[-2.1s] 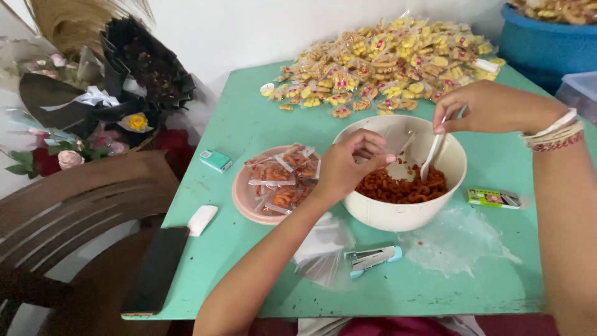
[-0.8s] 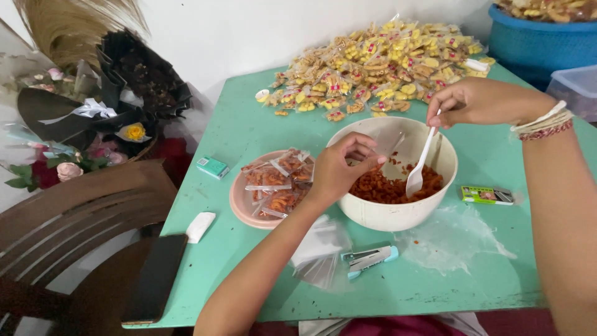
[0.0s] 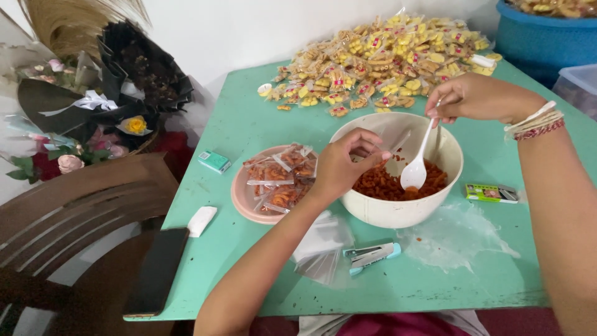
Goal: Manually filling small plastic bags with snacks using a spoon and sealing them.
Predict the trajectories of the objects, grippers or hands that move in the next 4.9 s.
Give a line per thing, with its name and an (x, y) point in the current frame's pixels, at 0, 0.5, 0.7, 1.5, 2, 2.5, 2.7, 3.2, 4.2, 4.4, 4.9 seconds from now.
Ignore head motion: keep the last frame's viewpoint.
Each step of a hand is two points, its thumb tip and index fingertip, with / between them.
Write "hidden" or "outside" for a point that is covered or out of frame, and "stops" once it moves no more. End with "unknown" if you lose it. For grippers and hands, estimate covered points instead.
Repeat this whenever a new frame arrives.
white plastic spoon: (421, 154) (418, 157) (419, 163) (417, 148) (430, 118) (442, 97) (445, 89) (431, 96) (424, 93) (424, 101) (424, 94)
right hand: (428, 117)/(427, 119) (424, 123)/(424, 128) (432, 133)/(432, 139) (432, 112)/(432, 115) (453, 79)/(456, 87) (477, 57)/(480, 63) (484, 48)/(485, 54) (468, 52)/(470, 60) (464, 49)/(463, 52) (458, 59)/(458, 64) (467, 49)/(471, 51)

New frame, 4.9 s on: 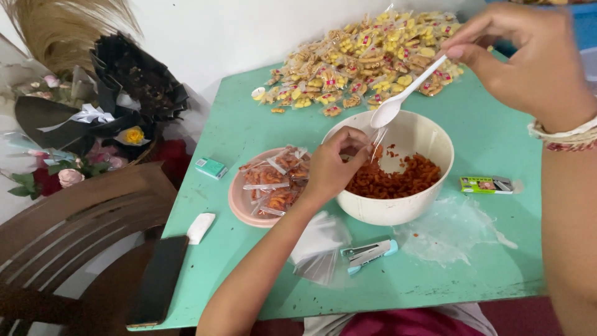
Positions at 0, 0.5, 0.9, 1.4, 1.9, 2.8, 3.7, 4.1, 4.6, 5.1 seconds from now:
white plastic spoon: (408, 91) (431, 99) (412, 130) (421, 138) (412, 134) (394, 140) (413, 92) (416, 98) (408, 144) (384, 138)
small clear plastic bag: (372, 146) (366, 146) (367, 145) (362, 144) (357, 142) (360, 142) (362, 143) (359, 139) (351, 135) (356, 137)
left hand: (368, 148)/(367, 145) (369, 146)/(364, 127) (373, 150)/(369, 148) (367, 146)/(363, 140) (367, 148)/(363, 129) (371, 153)/(363, 127) (373, 159)/(362, 125) (370, 150)/(358, 122) (364, 143)/(351, 118) (363, 148)/(353, 118)
right hand: (447, 46)/(450, 47) (451, 57)/(456, 60) (417, 104)/(416, 108) (422, 110)/(424, 116) (426, 99)/(423, 104) (426, 102)/(411, 108) (453, 52)/(463, 53) (452, 59)/(462, 62) (422, 108)/(422, 115) (398, 116)/(395, 113)

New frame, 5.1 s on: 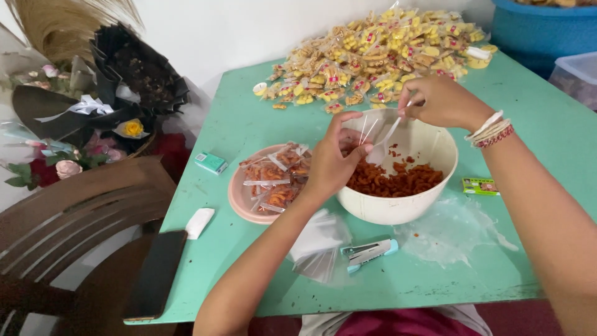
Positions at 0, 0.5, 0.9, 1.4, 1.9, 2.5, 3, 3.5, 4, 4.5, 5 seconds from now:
white plastic spoon: (388, 136) (387, 137) (387, 131) (414, 85) (409, 87) (391, 96) (414, 63) (400, 116) (389, 137) (391, 140) (393, 128)
left hand: (368, 145)/(359, 115) (370, 145)/(359, 113) (377, 148)/(360, 114) (380, 150)/(361, 115) (379, 150)/(359, 112) (366, 134)/(358, 112) (360, 132)/(364, 119) (363, 133)/(363, 132) stops
right hand: (403, 114)/(400, 111) (404, 111)/(400, 107) (404, 101)/(407, 103) (453, 52)/(466, 52) (450, 51)/(464, 49) (425, 63)/(436, 61) (462, 25)/(478, 15) (417, 85)/(420, 88) (404, 111)/(402, 107) (408, 112)/(404, 108) (410, 98)/(413, 101)

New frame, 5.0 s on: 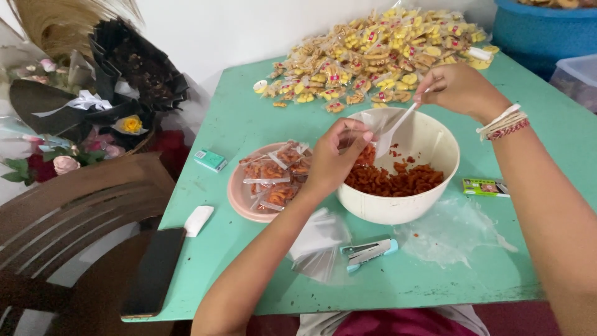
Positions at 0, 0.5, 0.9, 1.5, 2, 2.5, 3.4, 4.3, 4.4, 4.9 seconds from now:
white plastic spoon: (396, 128) (410, 85) (414, 78) (412, 78) (414, 76) (415, 65) (408, 139) (411, 130) stops
small clear plastic bag: (368, 140) (367, 138) (367, 138) (366, 139) (367, 139) (368, 137) (366, 140) (391, 164) stops
left hand: (370, 134)/(368, 132) (370, 133)/(367, 122) (369, 133)/(368, 123) (369, 133)/(367, 123) (371, 133)/(368, 124) (369, 132)/(367, 122) (368, 131)/(366, 122) (386, 154)/(383, 152) (386, 153)/(390, 149) (376, 150)/(387, 145)
right hand: (413, 98)/(416, 101) (451, 51)/(462, 55) (463, 43)/(473, 43) (461, 39)/(472, 39) (460, 36)/(477, 36) (470, 25)/(481, 27) (421, 104)/(424, 108) (398, 159)/(393, 150) (401, 155)/(397, 150) (411, 150)/(404, 140)

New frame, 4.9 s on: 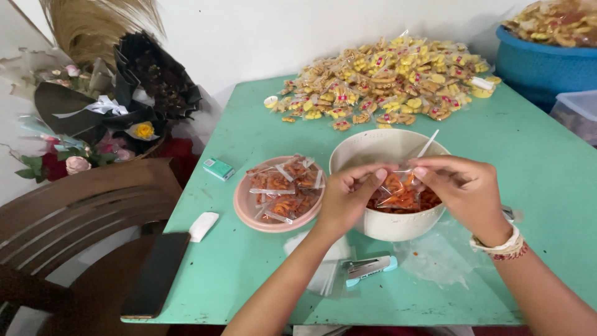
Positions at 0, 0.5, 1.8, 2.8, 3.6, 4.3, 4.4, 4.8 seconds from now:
small clear plastic bag: (399, 189) (402, 192) (401, 195) (398, 199) (377, 189) (361, 181) (359, 177) (359, 173)
left hand: (385, 171)/(396, 167) (385, 175)/(392, 165) (384, 178)/(390, 170) (377, 181)/(388, 180) (384, 178)/(384, 156) (386, 176)/(380, 161) (384, 175)/(379, 159) (379, 172)/(376, 156)
right hand: (418, 173)/(412, 163) (418, 173)/(412, 166) (417, 180)/(411, 167) (415, 185)/(407, 179) (404, 192)/(401, 187) (400, 195)/(410, 184) (396, 225)/(400, 221) (363, 286)/(356, 258)

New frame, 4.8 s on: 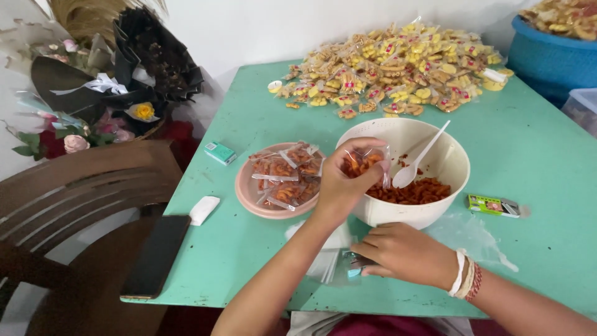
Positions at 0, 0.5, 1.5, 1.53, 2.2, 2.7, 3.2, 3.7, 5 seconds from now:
small clear plastic bag: (367, 162) (374, 168) (386, 178) (386, 178) (409, 169) (400, 164) (401, 164) (400, 165) (315, 118)
light blue stapler: (368, 262) (414, 253) (431, 190) (431, 190) (450, 172) (435, 186) (431, 189) (428, 190) (385, 255)
left hand: (387, 163)/(386, 146) (391, 171)/(382, 141) (410, 190)/(402, 152) (411, 191)/(402, 152) (412, 189)/(408, 163) (406, 183)/(400, 157) (406, 182)/(400, 156) (404, 180)/(402, 159) (320, 130)/(312, 110)
right hand: (363, 276)/(357, 249) (424, 255)/(394, 235) (412, 197)/(420, 179) (411, 197)/(421, 180) (444, 166)/(444, 183) (415, 187)/(414, 173) (411, 190)/(419, 186) (406, 193)/(418, 186) (366, 274)/(377, 240)

